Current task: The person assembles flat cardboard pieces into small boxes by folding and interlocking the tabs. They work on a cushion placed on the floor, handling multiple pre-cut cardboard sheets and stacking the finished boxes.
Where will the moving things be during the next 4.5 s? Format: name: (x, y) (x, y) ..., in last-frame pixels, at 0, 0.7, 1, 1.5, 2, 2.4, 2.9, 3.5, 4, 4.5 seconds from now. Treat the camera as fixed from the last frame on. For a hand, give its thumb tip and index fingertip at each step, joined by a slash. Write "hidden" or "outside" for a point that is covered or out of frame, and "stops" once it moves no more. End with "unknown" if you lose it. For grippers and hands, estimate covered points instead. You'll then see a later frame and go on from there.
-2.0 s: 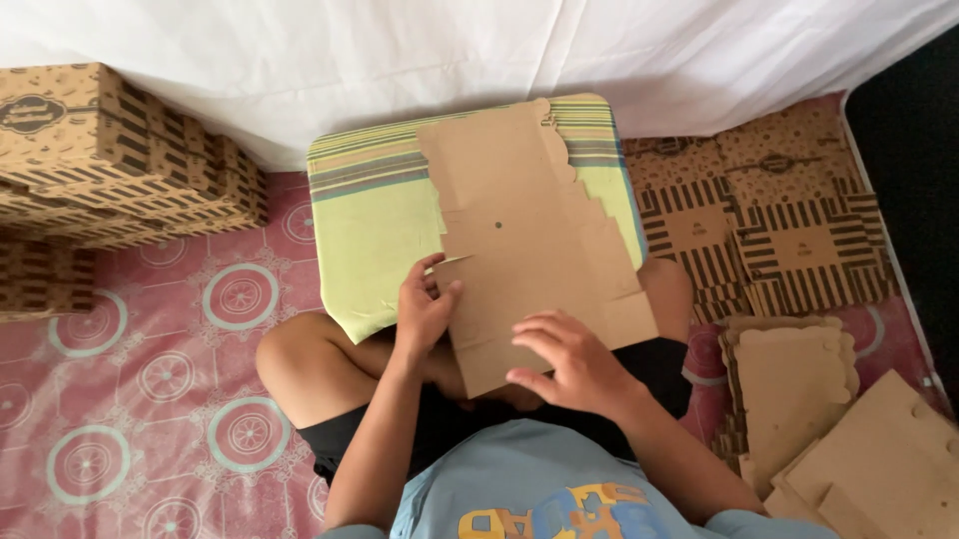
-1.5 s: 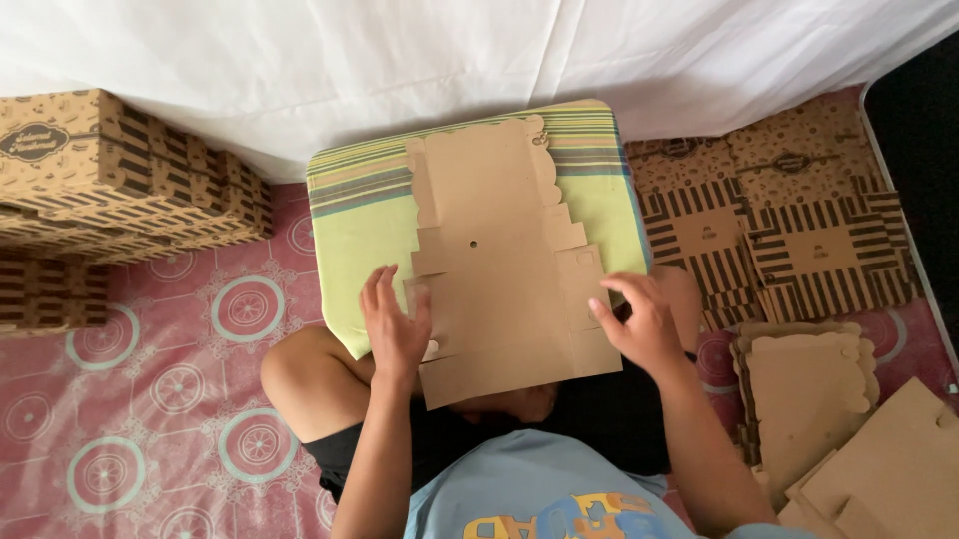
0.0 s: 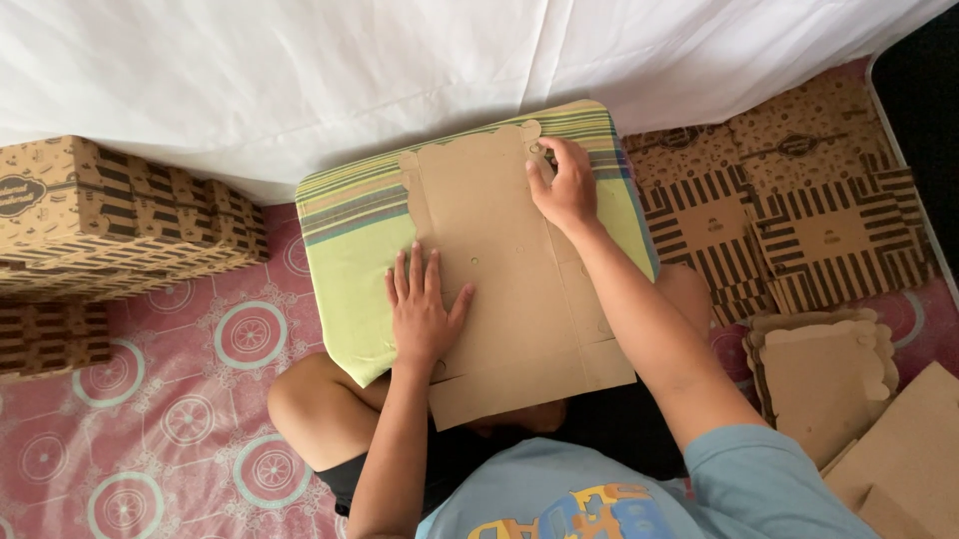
die-cut cardboard box blank with striped print: (506, 273) (506, 272) (507, 273) (508, 272) (508, 272) (505, 270) (505, 276) (488, 262) (479, 237) (483, 220)
left hand: (474, 288)/(436, 254) (475, 287)/(438, 254) (475, 287)/(437, 254) (476, 289)/(439, 254) (475, 287)/(438, 253) (468, 287)/(437, 254) (439, 397)/(417, 374) (414, 364)/(373, 349) (446, 361)/(388, 325) (461, 291)/(432, 273)
right hand: (528, 164)/(539, 142) (537, 147)/(541, 136) (543, 142)/(543, 135) (532, 150)/(537, 137) (538, 147)/(545, 134) (561, 193)/(579, 164) (602, 354)/(611, 331) (569, 381)/(608, 309) (564, 309)/(577, 291) (565, 235)/(578, 217)

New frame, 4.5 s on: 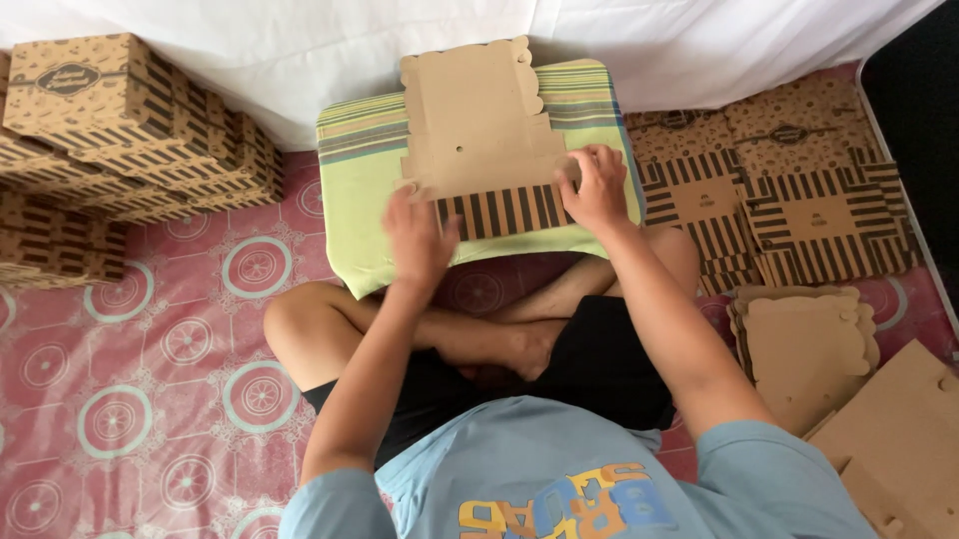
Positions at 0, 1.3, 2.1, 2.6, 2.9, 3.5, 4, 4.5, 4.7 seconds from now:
left hand: (456, 219)/(430, 189) (548, 246)/(511, 180) (478, 256)/(458, 208) (449, 274)/(408, 215) (427, 264)/(407, 214) stops
right hand: (557, 175)/(570, 157) (574, 169)/(573, 168) (566, 174)/(573, 170) (409, 238)/(417, 183) (411, 277)/(427, 216) (542, 235)/(587, 194) (417, 268)/(439, 209) (500, 250)/(529, 198) (524, 237)/(560, 192)

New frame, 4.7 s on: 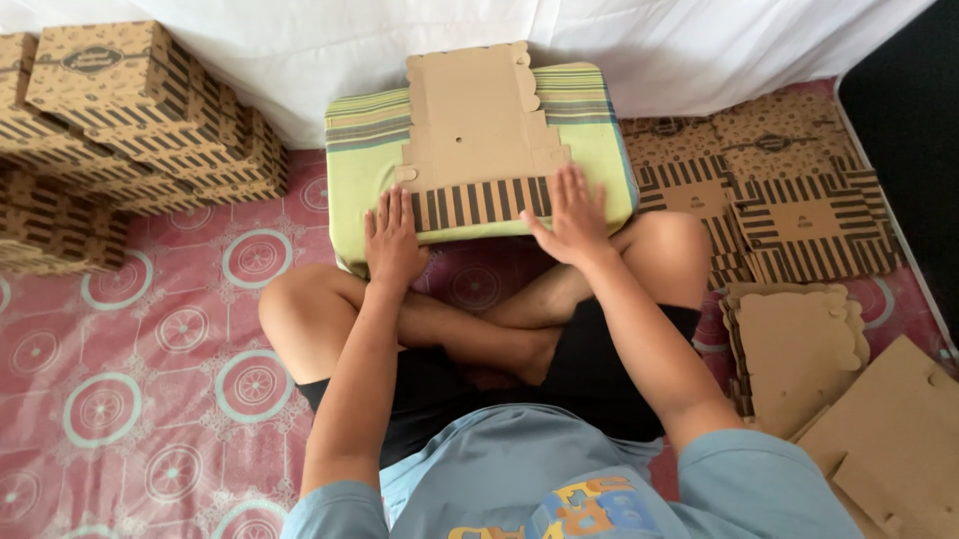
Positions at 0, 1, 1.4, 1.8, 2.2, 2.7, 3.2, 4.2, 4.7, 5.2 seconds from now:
left hand: (424, 253)/(405, 193) (594, 233)/(570, 171) (505, 225)/(483, 183) (418, 216)/(375, 205) (568, 232)/(548, 175) (464, 213)/(430, 182) (425, 211)/(404, 183) (420, 208)/(405, 186) (419, 207)/(405, 185) (423, 208)/(399, 190)
right hand: (520, 212)/(555, 174) (563, 196)/(570, 159) (556, 194)/(565, 161) (556, 191)/(571, 162) (559, 193)/(575, 160) (559, 190)/(573, 159) (427, 226)/(438, 167) (507, 184)/(549, 145) (451, 227)/(468, 181) (537, 208)/(569, 163)

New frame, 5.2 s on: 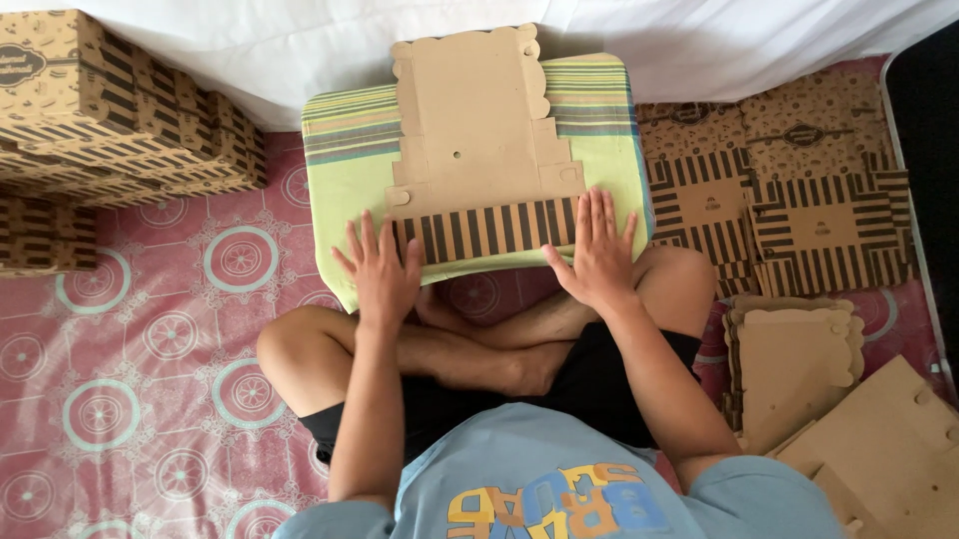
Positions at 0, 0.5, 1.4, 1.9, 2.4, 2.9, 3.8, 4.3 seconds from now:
left hand: (418, 243)/(390, 219) (590, 269)/(569, 205) (543, 264)/(514, 196) (527, 261)/(498, 213) (427, 259)/(385, 228) (423, 257)/(393, 225) (492, 237)/(468, 209) (552, 269)/(536, 212)
right hand: (542, 250)/(581, 197) (554, 263)/(575, 196) (547, 256)/(577, 197) (556, 262)/(576, 198) (535, 275)/(575, 199) (420, 288)/(426, 223) (531, 261)/(577, 198) (551, 271)/(579, 196)

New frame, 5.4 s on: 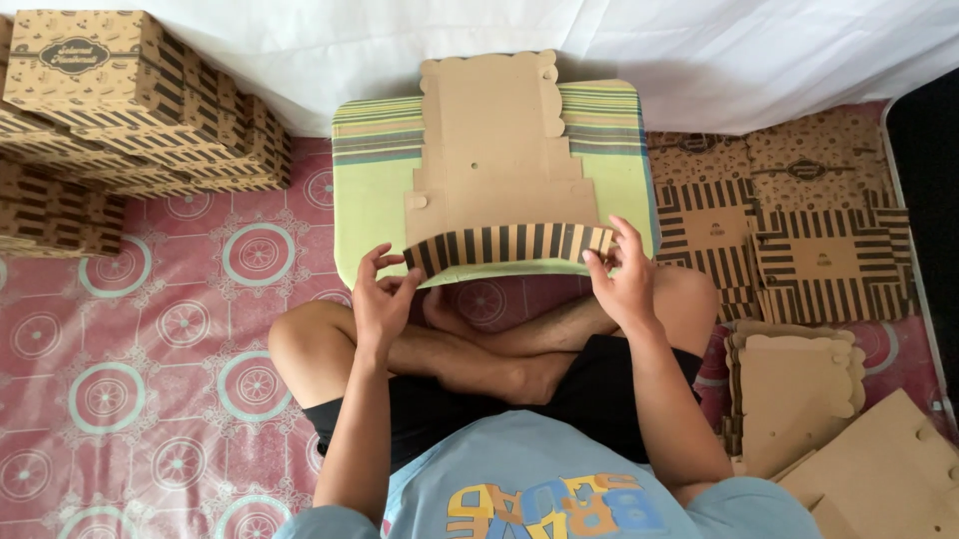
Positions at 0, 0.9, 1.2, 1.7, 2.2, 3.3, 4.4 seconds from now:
die-cut cardboard box blank with striped print: (498, 168) (493, 199) (488, 172) stops
left hand: (416, 274)/(385, 243) (404, 280)/(404, 263) (390, 169)/(384, 163) (408, 163)/(388, 159) (433, 187)/(401, 166) (479, 211)/(460, 169) (542, 207)/(523, 164)
right hand: (587, 253)/(614, 216) (597, 252)/(597, 247) (567, 144)/(580, 119) (523, 169)/(530, 140) (517, 184)/(517, 156) (550, 168)/(545, 153) (552, 167)/(546, 153)

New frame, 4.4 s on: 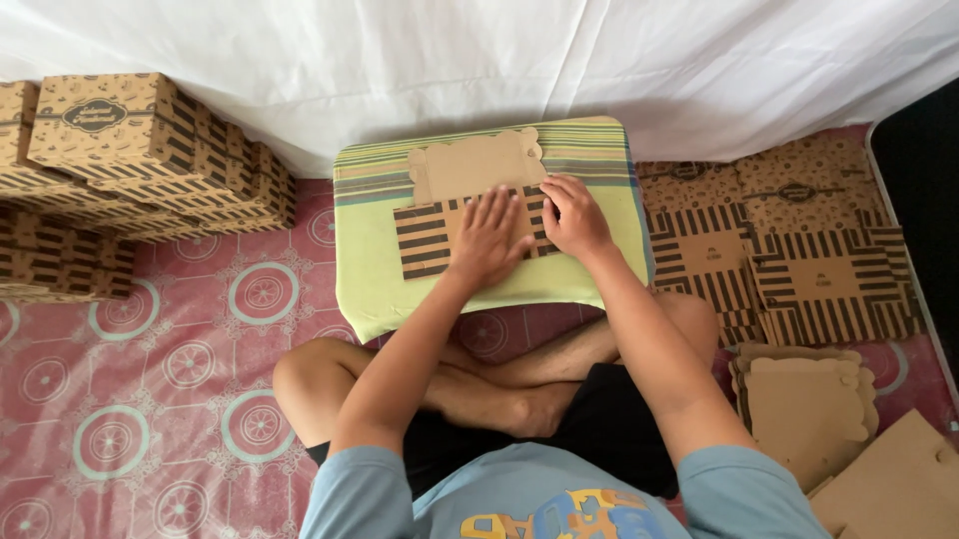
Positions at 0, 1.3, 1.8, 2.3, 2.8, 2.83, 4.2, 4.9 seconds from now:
left hand: (538, 238)/(518, 197) (421, 248)/(400, 215) (422, 246)/(400, 214) (423, 246)/(400, 213) (420, 246)/(400, 215) (420, 246)/(400, 215) (557, 224)/(539, 187) (412, 247)/(385, 218)
right hand: (546, 200)/(540, 187) (416, 262)/(414, 220) (486, 240)/(498, 196) (559, 198)/(581, 167) (422, 260)/(420, 220) (426, 260)/(424, 218) (559, 214)/(573, 176) (557, 216)/(571, 179)

